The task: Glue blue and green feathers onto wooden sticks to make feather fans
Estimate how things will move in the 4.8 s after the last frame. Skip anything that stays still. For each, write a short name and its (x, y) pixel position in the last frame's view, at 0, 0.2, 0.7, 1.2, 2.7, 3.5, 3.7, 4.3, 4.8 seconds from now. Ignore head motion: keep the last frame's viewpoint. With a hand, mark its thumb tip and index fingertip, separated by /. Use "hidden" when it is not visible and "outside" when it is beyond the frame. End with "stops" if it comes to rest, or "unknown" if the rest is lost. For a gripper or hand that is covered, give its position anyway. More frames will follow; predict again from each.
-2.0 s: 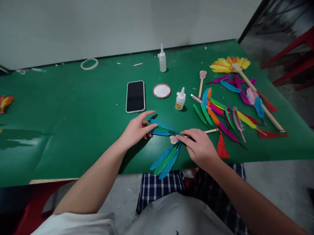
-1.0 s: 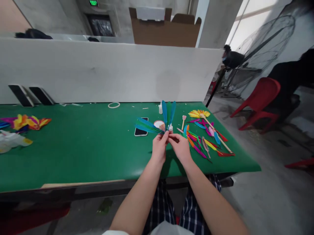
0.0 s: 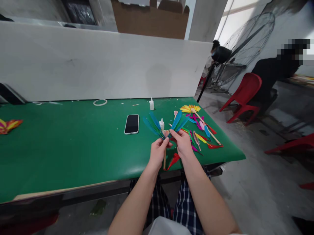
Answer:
blue and green feather fan on a wooden stick: (166, 136) (166, 135) (167, 137) (167, 138) (166, 140) (163, 139) stops
left hand: (169, 138)/(170, 142) (169, 138)/(170, 142) (169, 143)/(170, 141) (170, 143)/(171, 143) (170, 142)/(170, 143) (166, 142)/(167, 147) (162, 142)/(162, 138) (164, 144)/(162, 141) (164, 145)/(162, 144)
right hand: (171, 130)/(170, 131) (171, 130)/(171, 132) (172, 131)/(172, 132) (172, 132)/(173, 132) (171, 134)/(173, 137) (170, 137)/(170, 135) (169, 139)/(168, 134) (166, 139)/(166, 140) (166, 140)/(167, 142)

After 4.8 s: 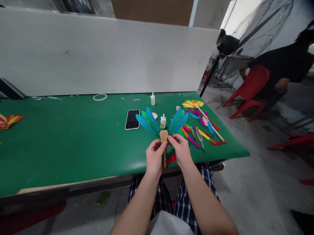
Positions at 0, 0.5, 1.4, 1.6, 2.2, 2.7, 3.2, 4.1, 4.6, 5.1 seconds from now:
blue and green feather fan on a wooden stick: (164, 137) (163, 133) (166, 147) (168, 147) (169, 146) (169, 143) (168, 141) (166, 139) stops
left hand: (166, 142)/(164, 141) (163, 140)/(160, 137) (153, 135)/(152, 128) (156, 136)/(156, 128) (157, 134)/(157, 125) (157, 131)/(155, 121) (161, 135)/(159, 128) (162, 137)/(163, 137) stops
right hand: (168, 136)/(169, 138) (169, 139)/(169, 137) (168, 149)/(170, 153) (172, 147)/(170, 147) (175, 148)/(176, 148) (168, 144)/(169, 138) (166, 142)/(170, 136) (164, 142)/(164, 142) stops

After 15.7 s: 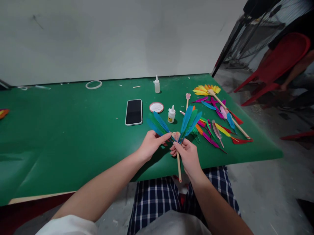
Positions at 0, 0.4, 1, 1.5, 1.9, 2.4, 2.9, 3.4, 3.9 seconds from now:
left hand: (171, 134)/(171, 137) (171, 133)/(171, 136) (171, 133)/(170, 136) (164, 127)/(164, 127) (164, 128)/(165, 128) (165, 129)/(166, 129) (165, 129)/(165, 127) (165, 129)/(165, 130) (164, 128)/(165, 130)

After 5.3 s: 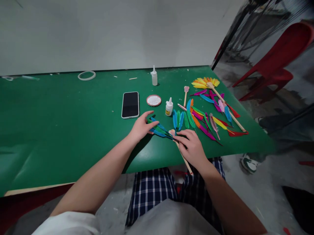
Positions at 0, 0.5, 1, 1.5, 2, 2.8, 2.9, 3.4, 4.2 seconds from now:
left hand: (160, 122)/(155, 111) (153, 118)/(151, 110) (150, 116)/(150, 110) (152, 117)/(153, 111) (154, 118)/(154, 112) (167, 137)/(173, 136) (166, 137)/(173, 135) (167, 137)/(172, 137) (153, 117)/(153, 111)

